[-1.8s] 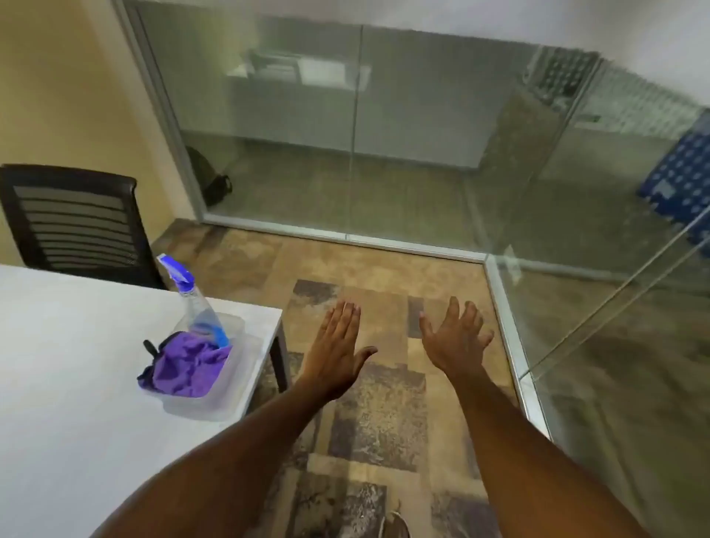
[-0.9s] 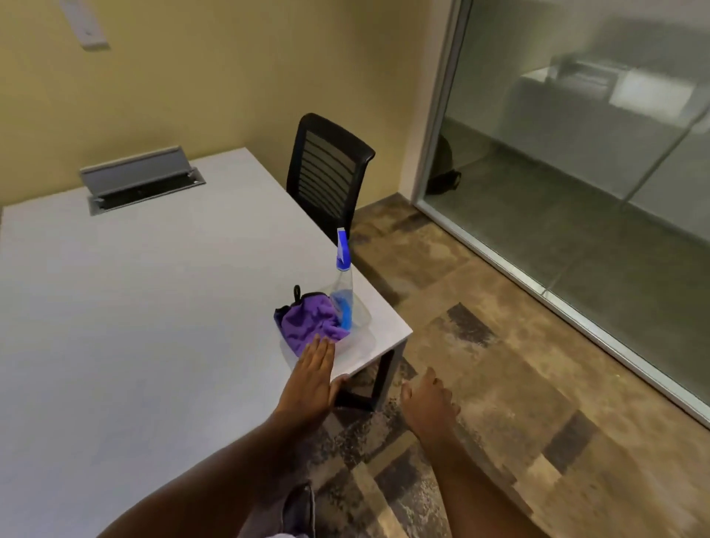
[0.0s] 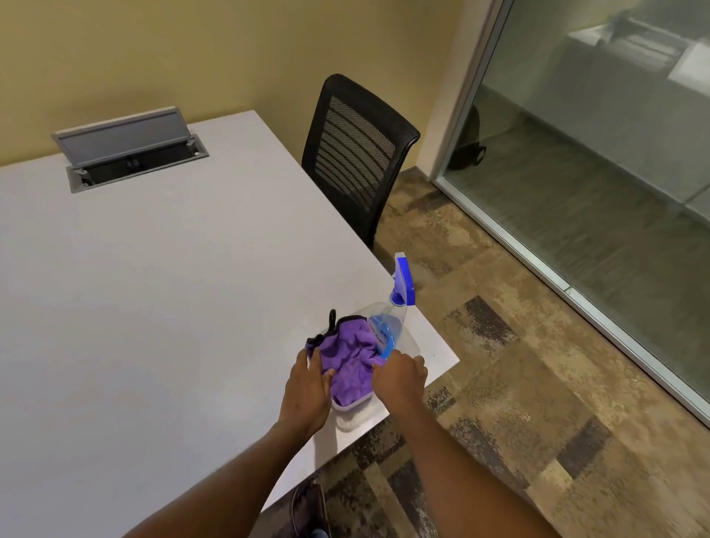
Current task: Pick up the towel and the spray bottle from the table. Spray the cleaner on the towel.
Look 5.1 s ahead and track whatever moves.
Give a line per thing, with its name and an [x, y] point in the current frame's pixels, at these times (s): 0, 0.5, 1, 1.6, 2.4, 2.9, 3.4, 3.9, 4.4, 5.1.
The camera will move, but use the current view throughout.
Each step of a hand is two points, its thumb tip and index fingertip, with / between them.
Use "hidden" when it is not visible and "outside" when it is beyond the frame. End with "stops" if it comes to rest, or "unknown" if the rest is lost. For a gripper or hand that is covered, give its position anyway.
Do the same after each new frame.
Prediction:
purple towel with black trim: [349, 358] [346, 357] [345, 353] [346, 351] [336, 372] [320, 364] [312, 373] [300, 368] [285, 352] [284, 343]
clear spray bottle with blue trigger head: [394, 310] [394, 310] [394, 310] [394, 310] [394, 310] [394, 310] [388, 316] [381, 302] [379, 295] [363, 388]
left hand: [331, 365]/[320, 343] [326, 360]/[319, 346] [328, 358]/[320, 345] [306, 363]/[296, 365] [295, 340]/[322, 338] [310, 376]/[306, 344] [296, 380]/[297, 358] [283, 373]/[289, 356] [261, 349]/[273, 336] [262, 335]/[272, 325]
right hand: [378, 361]/[391, 358] [373, 362]/[380, 360] [364, 359]/[379, 348] [378, 352]/[390, 344] [376, 388]/[377, 383] [386, 355]/[408, 332] [378, 299]/[399, 282] [379, 280]/[390, 273] [356, 262]/[376, 268] [305, 377]/[311, 360]

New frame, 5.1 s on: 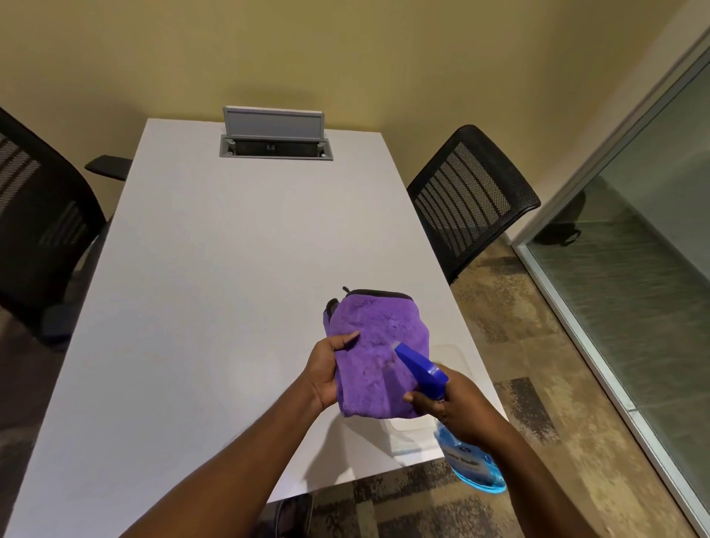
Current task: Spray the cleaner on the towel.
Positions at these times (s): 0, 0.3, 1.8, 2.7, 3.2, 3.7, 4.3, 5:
purple towel with black trim: [377, 353] [375, 352] [366, 363] [358, 373] [359, 374] [371, 375] [400, 405] outside
clear spray bottle with blue trigger head: [453, 427] [458, 445] [479, 359] [439, 364] [438, 365] [447, 361] stops
left hand: [367, 339]/[371, 332] [361, 338]/[366, 331] [349, 345]/[358, 339] [343, 356]/[348, 351] [345, 358]/[351, 353] [354, 357]/[357, 352] [383, 394]/[388, 382] [481, 490]/[470, 475]
right hand: [402, 394]/[407, 380] [403, 413]/[405, 388] [476, 330]/[484, 334] [443, 345]/[451, 341] [435, 349]/[457, 337] [465, 396]/[471, 408] [435, 408]/[434, 405] outside

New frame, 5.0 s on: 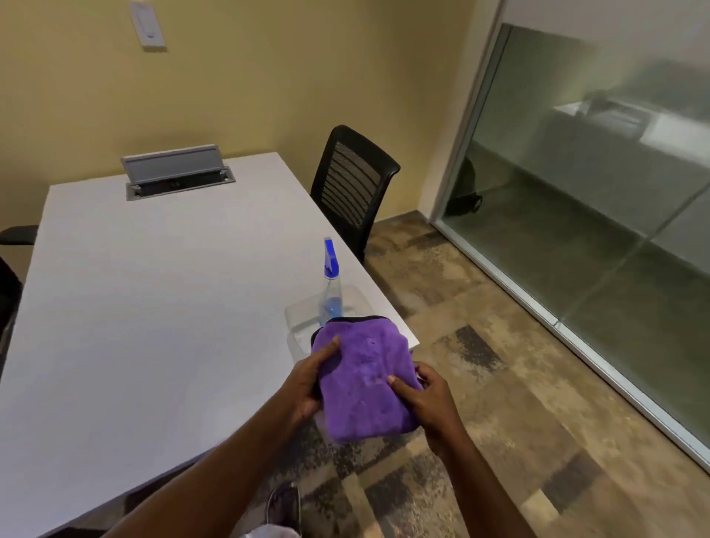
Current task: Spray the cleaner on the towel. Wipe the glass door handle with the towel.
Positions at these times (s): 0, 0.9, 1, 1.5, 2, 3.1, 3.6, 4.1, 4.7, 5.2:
purple towel with black trim: [364, 377] [477, 493] [482, 515] outside outside hidden hidden hidden hidden hidden
left hand: [341, 342]/[345, 346] [488, 448]/[508, 445] [498, 470]/[522, 469] outside outside unknown
right hand: [384, 380]/[392, 370] [502, 488]/[507, 480] [512, 512]/[513, 504] outside unknown

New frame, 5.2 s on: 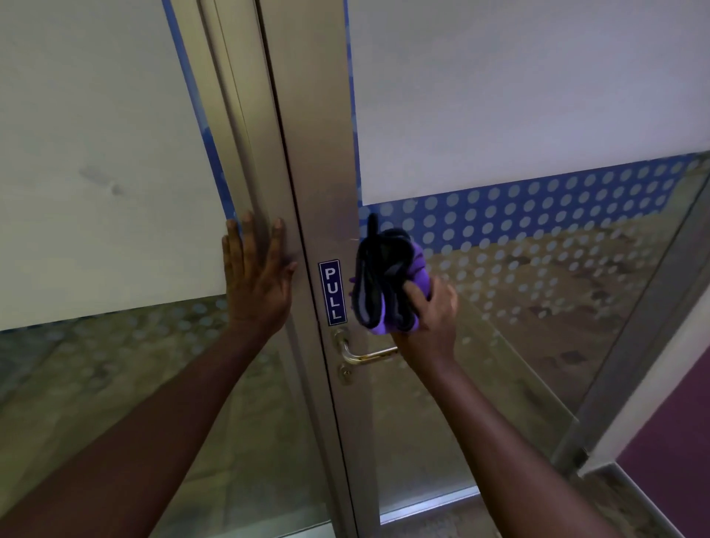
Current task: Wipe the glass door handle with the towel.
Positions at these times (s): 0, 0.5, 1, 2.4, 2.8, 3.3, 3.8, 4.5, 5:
purple towel with black trim: [390, 280] [353, 282] [349, 294] [358, 288] [367, 313] [379, 322] [419, 318] [416, 332] [403, 335]
right hand: [393, 300]/[404, 283] [361, 274]/[357, 272] [372, 294]/[348, 286] [375, 281]/[356, 277] [375, 322]/[353, 307] [398, 326]/[380, 317] [421, 339]/[418, 315] [421, 351]/[411, 313] [397, 362]/[415, 315]

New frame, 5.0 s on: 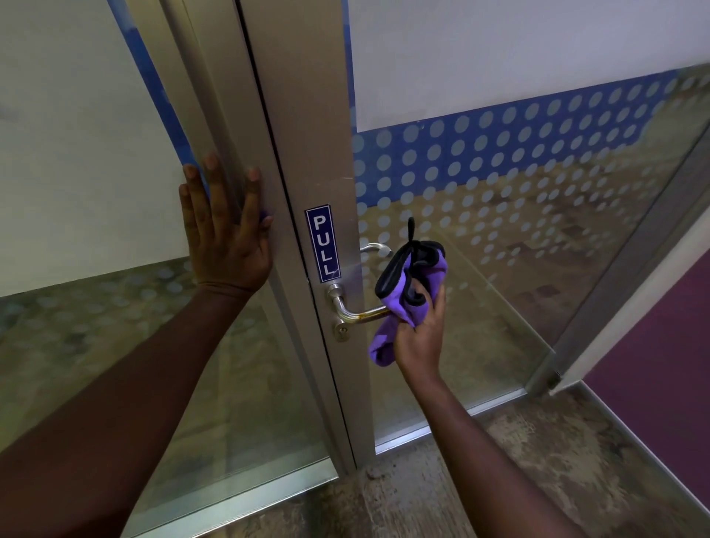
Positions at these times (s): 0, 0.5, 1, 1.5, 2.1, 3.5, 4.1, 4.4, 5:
purple towel with black trim: [408, 288] [385, 299] [353, 305] [339, 305] [341, 312] [410, 291] [381, 306] [367, 310] [331, 319]
right hand: [401, 317]/[422, 265] [358, 328]/[380, 296] [322, 320]/[344, 305] [297, 307]/[325, 307] [324, 332]/[325, 323] [400, 277]/[408, 283] [358, 301]/[367, 305] [342, 304]/[350, 307] [311, 323]/[316, 320]

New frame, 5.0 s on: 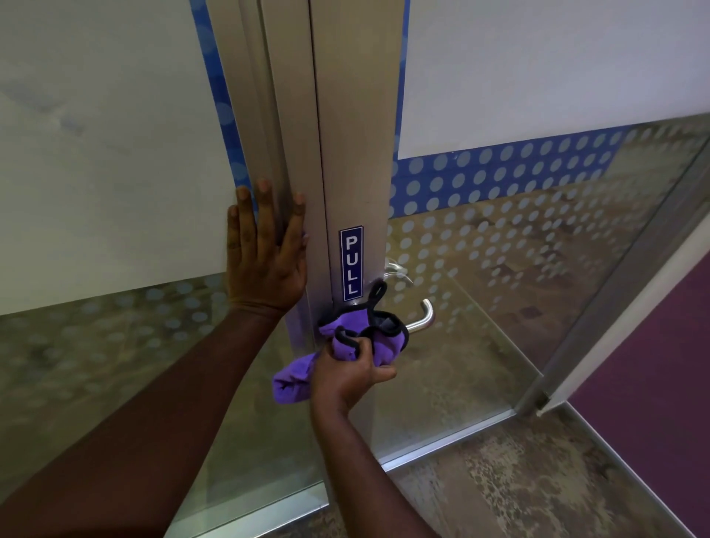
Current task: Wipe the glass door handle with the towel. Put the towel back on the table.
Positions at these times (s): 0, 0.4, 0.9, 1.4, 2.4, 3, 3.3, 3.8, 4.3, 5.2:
purple towel with black trim: [353, 338] [339, 345] [346, 355] [367, 372] [339, 408] outside outside hidden hidden hidden
left hand: [297, 228]/[288, 190] [297, 228]/[288, 189] [298, 227]/[287, 188] [298, 237]/[287, 192] [249, 419]/[277, 446] outside unknown
right hand: [333, 342]/[339, 339] [320, 344]/[331, 337] [319, 351]/[335, 344] [370, 354]/[368, 333] [372, 383]/[334, 353] outside unknown

